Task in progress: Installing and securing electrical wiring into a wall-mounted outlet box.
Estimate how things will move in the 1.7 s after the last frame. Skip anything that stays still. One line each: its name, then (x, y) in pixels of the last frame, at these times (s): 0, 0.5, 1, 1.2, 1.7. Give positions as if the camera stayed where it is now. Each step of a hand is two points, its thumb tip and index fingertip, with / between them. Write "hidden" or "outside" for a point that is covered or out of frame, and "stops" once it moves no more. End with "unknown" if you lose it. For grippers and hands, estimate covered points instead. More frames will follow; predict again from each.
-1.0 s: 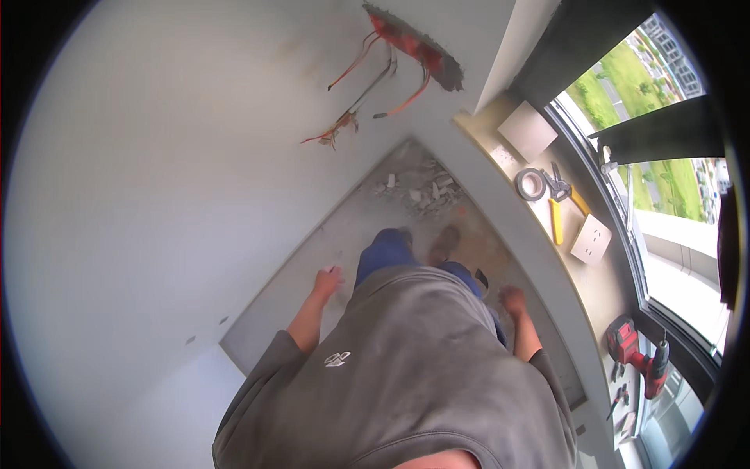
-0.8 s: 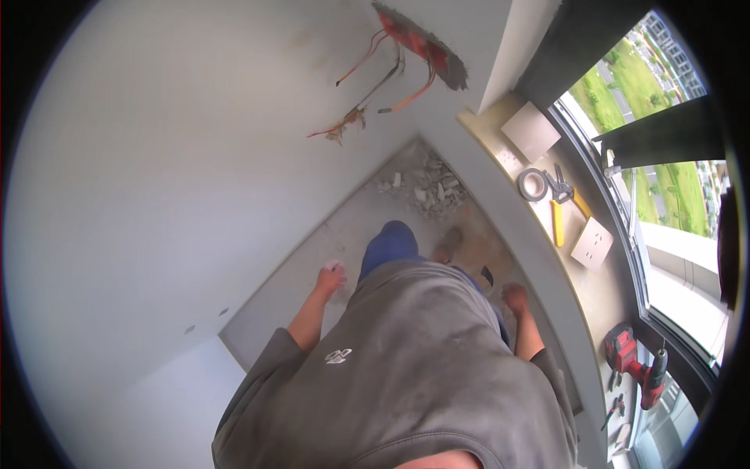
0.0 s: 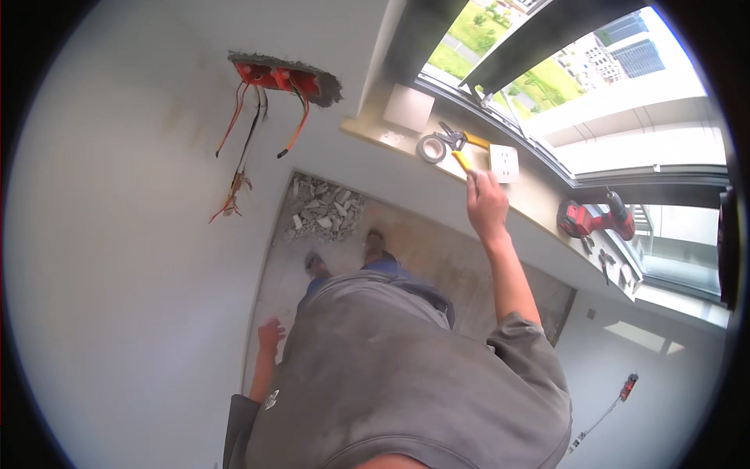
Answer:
yellow-handled wire strippers: (461, 143) (482, 132) (473, 202) (405, 225) (368, 222)
left hand: (276, 315)/(274, 311) (246, 304)/(247, 301) (273, 323)/(276, 324) (266, 324)/(267, 320) (252, 278)/(253, 274)
right hand: (474, 185)/(476, 180) (481, 154)/(487, 145) (466, 205)/(469, 180) (400, 233)/(390, 212) (347, 220)/(338, 209)

